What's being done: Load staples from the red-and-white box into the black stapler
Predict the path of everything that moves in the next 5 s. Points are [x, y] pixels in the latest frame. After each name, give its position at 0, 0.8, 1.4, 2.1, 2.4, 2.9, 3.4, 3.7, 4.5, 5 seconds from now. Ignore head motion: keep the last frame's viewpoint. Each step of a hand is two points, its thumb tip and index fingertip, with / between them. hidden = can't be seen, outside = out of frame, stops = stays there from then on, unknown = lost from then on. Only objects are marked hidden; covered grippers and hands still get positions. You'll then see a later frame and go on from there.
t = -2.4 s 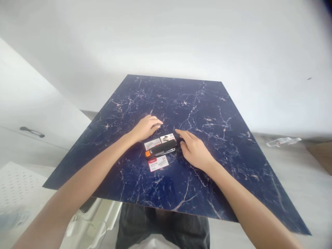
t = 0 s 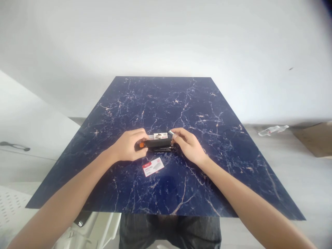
black stapler with orange button: [156, 144] [157, 145] [157, 145] [157, 145] [157, 145] [156, 145] [156, 144] [166, 136] [165, 141] [165, 142]
red-and-white staple box: [153, 167] [153, 167] [153, 167] [153, 167] [153, 167] [153, 167] [153, 167] [153, 167] [152, 172] [156, 150]
small white box with black picture: [161, 136] [161, 136] [161, 136] [161, 136] [161, 136] [161, 136] [161, 136] [158, 128] [155, 125] [155, 125]
silver strip of staples: [172, 133] [174, 139] [177, 144] [175, 147] [174, 147] [176, 148] hidden hidden hidden hidden
left hand: [145, 149]/[146, 144] [145, 149]/[147, 145] [145, 149]/[146, 145] [145, 149]/[147, 145] [145, 149]/[147, 145] [148, 151]/[147, 145] [152, 150]/[149, 145] [163, 150]/[164, 133] [142, 175]/[149, 173] [156, 160]/[155, 149]
right hand: [173, 136]/[170, 133] [179, 141]/[170, 138] [183, 145]/[179, 145] [182, 147]/[178, 149] [181, 148]/[180, 153] [192, 147]/[189, 152] [173, 161]/[170, 159] [168, 148]/[167, 138] [167, 156]/[162, 138] [165, 159]/[163, 140]

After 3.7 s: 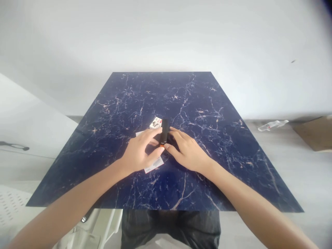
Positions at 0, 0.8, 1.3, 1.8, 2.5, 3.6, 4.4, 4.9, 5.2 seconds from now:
black stapler with orange button: [164, 132] [163, 137] stops
red-and-white staple box: [154, 165] [151, 168] [155, 146] [155, 147] [155, 147] [155, 147] [154, 155] stops
red-and-white staple box: [140, 133] [140, 133] [140, 133] [142, 128] [144, 133] [155, 145] stops
small white box with black picture: [156, 124] [153, 121] [153, 121] [153, 121] [153, 121] [155, 118] [151, 130] stops
left hand: [161, 147]/[162, 129] [141, 172]/[148, 170] [155, 157]/[154, 146] [142, 132]/[145, 127] [148, 143]/[145, 131] [149, 130]/[154, 120] [150, 159]/[157, 128] [152, 160]/[159, 129] [152, 161]/[158, 129]
right hand: [167, 144]/[165, 135] [166, 152]/[161, 134] [164, 156]/[161, 136] stops

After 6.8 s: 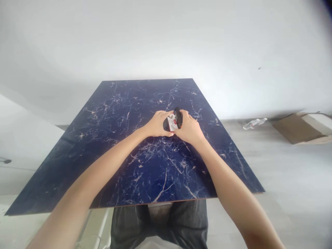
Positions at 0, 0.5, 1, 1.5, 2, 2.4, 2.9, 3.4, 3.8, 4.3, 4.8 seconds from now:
black stapler with orange button: [178, 118] [213, 110] [212, 110] [210, 114] stops
red-and-white staple box: [173, 124] [205, 120] [204, 120] stops
small white box with black picture: [172, 117] [203, 113] [202, 113] [199, 112] stops
left hand: [172, 135]/[175, 112] [205, 129]/[203, 106] [204, 130]/[203, 106] [195, 112]/[190, 99] [145, 130]/[149, 118] [153, 141]/[153, 125] [153, 139]/[153, 125] [153, 138]/[152, 126] [152, 139]/[152, 126] [147, 128]/[140, 138] [152, 136]/[146, 141]
right hand: [177, 129]/[179, 112] [209, 118]/[215, 111] [208, 117]/[214, 110] [209, 106]/[221, 94] [145, 145]/[148, 118] [142, 151]/[142, 125] [143, 147]/[143, 126] [144, 146]/[143, 126] [144, 146]/[143, 126] [172, 118]/[172, 118] [160, 132]/[163, 135]

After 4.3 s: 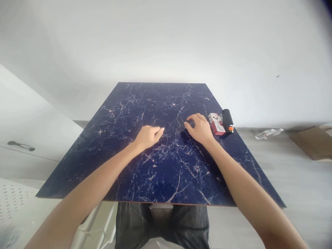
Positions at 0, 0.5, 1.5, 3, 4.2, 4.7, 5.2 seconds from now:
black stapler with orange button: [228, 121] [228, 121] [226, 117] [115, 122] [110, 121] [106, 121] [103, 124]
silver strip of staples: hidden hidden hidden hidden [121, 115] [118, 126] [118, 126]
left hand: [163, 129]/[155, 139] [167, 137]/[159, 142] [166, 136]/[166, 137] [121, 130]/[120, 117] [117, 127]/[119, 116] [117, 126]/[118, 117] [98, 115]/[102, 112]
right hand: [187, 122]/[186, 121] [174, 134]/[177, 137] [220, 122]/[227, 123] [130, 115]/[124, 114] [134, 114]/[134, 111] [127, 119]/[121, 116] [122, 129]/[127, 129]

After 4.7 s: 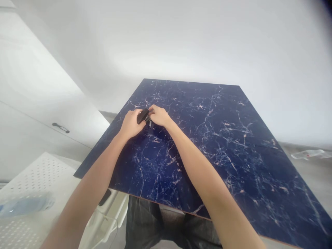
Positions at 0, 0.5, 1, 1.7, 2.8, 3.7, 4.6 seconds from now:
red-and-white staple box: [256, 138] [256, 138] [126, 113] [153, 132] [150, 127] stops
left hand: [144, 122]/[145, 113] [129, 109]/[132, 107] [130, 118]/[128, 115] [159, 134]/[159, 133] [143, 120]/[145, 109] [198, 152]/[196, 133] [191, 151]/[193, 138]
right hand: [153, 116]/[148, 112] [147, 125]/[152, 126] [149, 122]/[152, 125] [159, 114]/[159, 116] [158, 123]/[153, 114] [186, 159]/[192, 129] [188, 158]/[189, 135]

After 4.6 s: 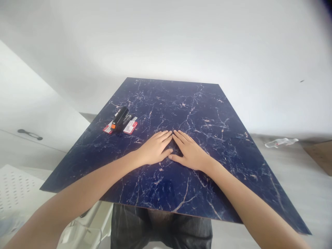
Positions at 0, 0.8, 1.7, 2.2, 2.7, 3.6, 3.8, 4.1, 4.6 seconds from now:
black stapler with orange button: [120, 120] [120, 120] [121, 117] [122, 116] [150, 133] [153, 144] [156, 143] [158, 145] [159, 144]
red-and-white staple box: [108, 128] [108, 128] [108, 128] [108, 128] [108, 128] [145, 138] [151, 131] stops
red-and-white staple box: [130, 127] [130, 127] [130, 127] [130, 127] [151, 147] [158, 157] stops
silver strip of staples: [135, 119] [135, 119] [135, 119] [135, 119] [161, 140] [172, 151] stops
left hand: [172, 150]/[175, 136] [173, 150]/[174, 137] [142, 120]/[143, 108] [126, 121]/[126, 104] [149, 139]/[158, 123] [149, 131]/[152, 129] [150, 149]/[154, 140] [155, 149]/[162, 141] [155, 149]/[162, 141]
right hand: [169, 157]/[170, 134] [169, 156]/[171, 134] [170, 156]/[170, 134] [170, 156]/[170, 137] [170, 156]/[170, 135] [171, 154]/[169, 141] [171, 152]/[167, 143] [171, 151]/[170, 147] [173, 150]/[173, 151]

